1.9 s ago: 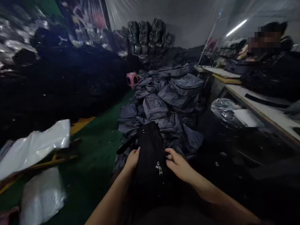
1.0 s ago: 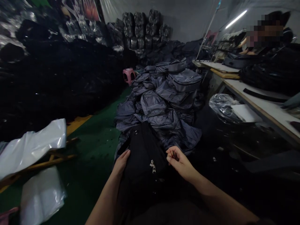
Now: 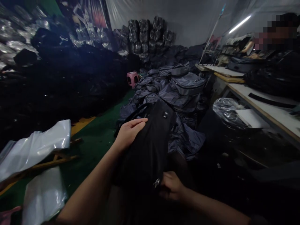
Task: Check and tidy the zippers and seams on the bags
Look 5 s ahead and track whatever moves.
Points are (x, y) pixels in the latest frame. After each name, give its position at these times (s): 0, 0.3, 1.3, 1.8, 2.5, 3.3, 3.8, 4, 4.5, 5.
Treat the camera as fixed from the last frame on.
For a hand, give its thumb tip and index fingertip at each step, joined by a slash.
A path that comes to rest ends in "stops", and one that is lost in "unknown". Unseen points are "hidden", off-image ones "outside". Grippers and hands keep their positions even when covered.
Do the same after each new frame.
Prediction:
black backpack: (146, 149) (152, 150) (142, 180) (146, 175) (143, 183) (138, 180) (150, 176) (148, 177) (148, 174) (151, 177)
left hand: (146, 123)/(146, 120) (142, 167)/(149, 158) unknown
right hand: (158, 190)/(158, 189) (157, 205)/(151, 205) (164, 209)/(162, 207) (166, 215)/(164, 216) (133, 158)/(138, 155) (132, 149)/(140, 150) (139, 141)/(142, 141) (141, 141)/(142, 142) (189, 152)/(188, 151) unknown

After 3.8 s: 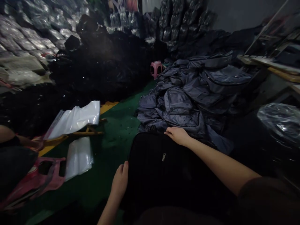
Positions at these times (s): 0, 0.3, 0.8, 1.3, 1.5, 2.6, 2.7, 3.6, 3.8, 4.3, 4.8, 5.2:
black backpack: (173, 172) (171, 172) (170, 169) (170, 172) (177, 171) (168, 171) (167, 171) (167, 170) (167, 171) (164, 172) (162, 172) (160, 171)
small thread snips: hidden hidden hidden hidden (286, 180) hidden hidden (188, 147) (188, 148) (188, 150) (185, 151) (168, 143)
left hand: (128, 161)/(129, 163) (142, 161)/(126, 155) (142, 156)/(132, 160) (141, 159)/(132, 163) (141, 161)/(129, 162) (146, 186)/(141, 167) unknown
right hand: (165, 134)/(168, 135) (167, 135)/(167, 135) (223, 160)/(220, 158) unknown

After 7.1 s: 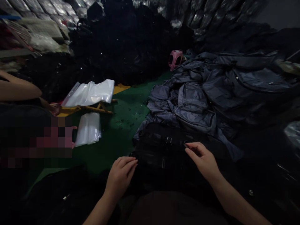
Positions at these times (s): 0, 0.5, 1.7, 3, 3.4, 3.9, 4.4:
black backpack: (176, 157) (178, 156) (181, 157) stops
small thread snips: (188, 146) (189, 147) (190, 149) hidden hidden (230, 146) (225, 154)
left hand: (134, 166)/(138, 161) (142, 162)/(143, 166) (145, 160)/(145, 160) (143, 161)/(142, 162) (142, 158)/(140, 158) (150, 140)/(148, 134) (153, 129)/(149, 126)
right hand: (187, 149)/(187, 146) (187, 150)/(186, 147) (189, 150)/(187, 148) (153, 162)/(151, 162) (156, 163)/(153, 162) (225, 145)/(228, 142) (223, 152)/(221, 150)

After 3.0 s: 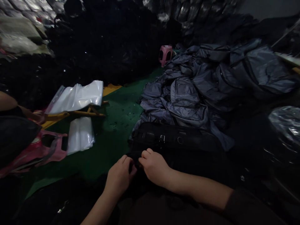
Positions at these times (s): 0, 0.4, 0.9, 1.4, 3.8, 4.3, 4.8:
black backpack: (172, 156) (175, 156) (175, 157) (174, 157) (165, 166) hidden hidden
small thread snips: hidden hidden (219, 139) (215, 147) hidden hidden hidden
left hand: (133, 165)/(132, 166) (132, 162)/(130, 162) (140, 142)/(137, 135) (143, 130)/(140, 127) (122, 159)/(124, 156) unknown
right hand: (144, 165)/(142, 165) (146, 166)/(144, 165) (214, 139)/(217, 135) (213, 146)/(212, 144) unknown

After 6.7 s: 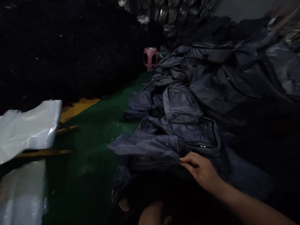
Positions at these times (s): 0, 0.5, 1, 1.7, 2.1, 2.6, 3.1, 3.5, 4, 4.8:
inside-out bag with grey lining: (152, 164) (147, 190) outside outside outside outside outside outside outside outside
left hand: (170, 221)/(164, 205) outside unknown
right hand: (184, 163)/(181, 161) (188, 208)/(185, 207) unknown

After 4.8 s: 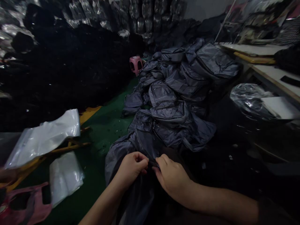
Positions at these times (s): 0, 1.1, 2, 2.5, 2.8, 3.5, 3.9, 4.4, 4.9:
inside-out bag with grey lining: (141, 182) (137, 176) (140, 174) (141, 173) (141, 172) (142, 173) (143, 174) (145, 176) (145, 173)
small thread snips: (154, 164) (154, 141) (156, 150) (150, 149) (153, 154) (159, 167) (170, 152) (155, 146) (156, 136)
left hand: (150, 160)/(147, 162) (130, 133)/(131, 129) (142, 147)/(143, 142) (142, 147)/(142, 148) (144, 146)/(144, 149) (146, 145)/(142, 149) (147, 145)/(143, 150) (149, 145)/(146, 150) (149, 145)/(150, 146)
right hand: (157, 168)/(156, 166) (147, 153)/(149, 145) (152, 155)/(154, 146) (153, 152)/(151, 148) (153, 149)/(151, 149) (156, 172)/(154, 166) (164, 152)/(163, 154) (150, 150)/(151, 150) (150, 141)/(151, 141)

